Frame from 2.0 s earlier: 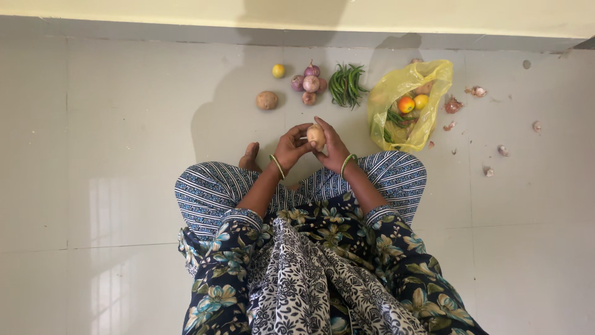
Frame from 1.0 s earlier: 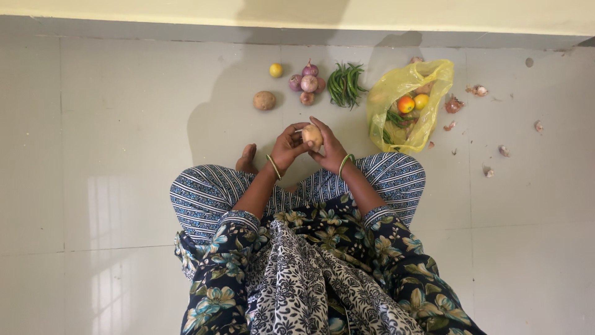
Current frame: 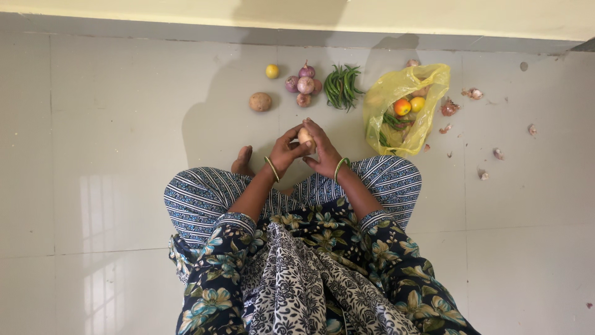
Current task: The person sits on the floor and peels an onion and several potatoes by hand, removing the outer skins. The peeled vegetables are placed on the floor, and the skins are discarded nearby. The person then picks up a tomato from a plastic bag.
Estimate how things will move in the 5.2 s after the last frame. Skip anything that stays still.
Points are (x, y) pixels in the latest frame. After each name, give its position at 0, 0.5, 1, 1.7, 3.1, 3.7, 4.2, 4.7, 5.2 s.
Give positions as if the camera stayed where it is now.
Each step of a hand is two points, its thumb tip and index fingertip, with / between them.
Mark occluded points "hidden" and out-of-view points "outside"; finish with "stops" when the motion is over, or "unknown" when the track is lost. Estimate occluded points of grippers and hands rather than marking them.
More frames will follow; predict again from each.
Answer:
light tan potato: (307, 139) (303, 130) (296, 126) (305, 131) (289, 121) (310, 136) (294, 123) (306, 134) (307, 130)
left hand: (308, 143)/(306, 125) (302, 137)/(296, 118) (298, 134)/(292, 121) (303, 138)/(299, 122) (290, 127)/(283, 116) (309, 144)/(307, 128) (295, 130)/(289, 116) (306, 142)/(304, 126) (302, 137)/(301, 120)

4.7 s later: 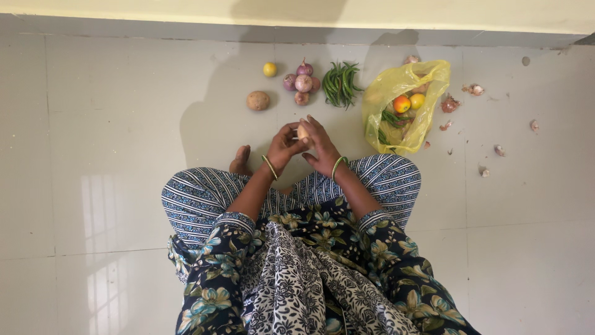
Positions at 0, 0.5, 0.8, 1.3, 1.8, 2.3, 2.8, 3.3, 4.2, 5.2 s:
light tan potato: (305, 133) (306, 129) (295, 124) (308, 136) (303, 127) (299, 123) (310, 135) (295, 119) (311, 134) (309, 137)
left hand: (305, 141)/(303, 125) (301, 136)/(301, 119) (293, 129)/(289, 114) (310, 144)/(307, 125) (306, 137)/(298, 117) (302, 135)/(295, 115) (309, 147)/(308, 123) (297, 130)/(289, 109) (308, 146)/(307, 122) (309, 145)/(306, 125)

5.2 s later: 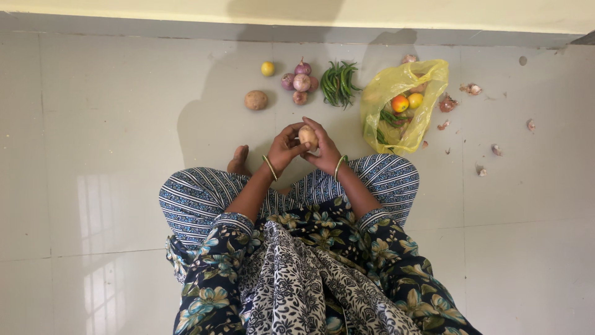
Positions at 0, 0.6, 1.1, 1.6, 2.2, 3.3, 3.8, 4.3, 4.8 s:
light tan potato: (308, 137) (291, 121) (297, 124) (309, 132) (289, 122) (297, 125) (294, 126) (310, 138) (291, 122)
left hand: (308, 145)/(305, 125) (288, 126)/(283, 111) (296, 132)/(290, 113) (304, 140)/(299, 117) (292, 128)/(286, 114) (294, 129)/(285, 112) (295, 131)/(292, 119) (309, 143)/(307, 129) (294, 128)/(282, 116)

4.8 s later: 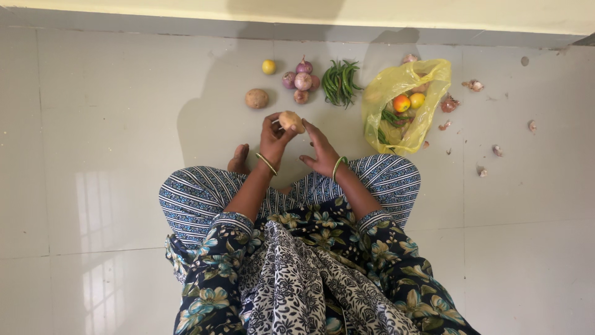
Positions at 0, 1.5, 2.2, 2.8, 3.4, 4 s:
light tan potato: (291, 122) (289, 118) (293, 119) (310, 131) (295, 124) (312, 133)
left hand: (294, 128)/(283, 115) (290, 124)/(283, 110) (295, 129)/(287, 112) (307, 141)/(304, 122) (300, 132)/(292, 119) (311, 144)/(309, 126)

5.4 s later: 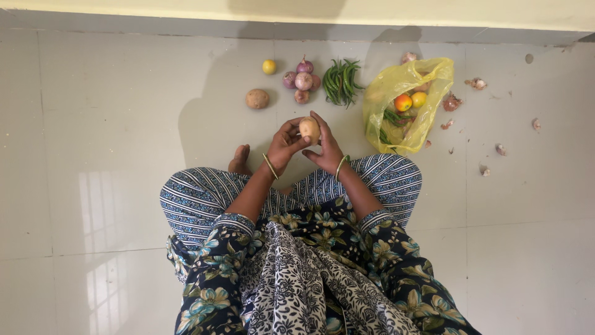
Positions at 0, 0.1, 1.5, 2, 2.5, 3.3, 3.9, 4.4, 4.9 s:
light tan potato: (310, 129) (305, 126) (311, 131) (290, 117) (309, 131) (296, 119) (307, 134) (302, 125) (296, 122)
left hand: (309, 140)/(306, 120) (304, 135)/(300, 117) (310, 142)/(307, 123) (293, 125)/(282, 111) (309, 142)/(304, 122) (293, 128)/(285, 111) (311, 142)/(306, 126) (301, 131)/(297, 117) (297, 128)/(294, 115)

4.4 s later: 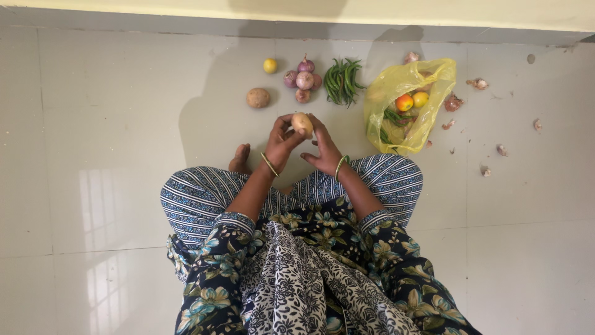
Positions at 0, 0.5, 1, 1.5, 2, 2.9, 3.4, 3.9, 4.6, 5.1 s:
left hand: (302, 131)/(297, 117) (297, 128)/(294, 115) (308, 137)/(309, 124) (298, 128)/(295, 114) (308, 138)/(304, 123) (292, 125)/(289, 112) (307, 137)/(307, 119) (296, 126)/(289, 110) (307, 137)/(302, 124) (302, 134)/(300, 119)

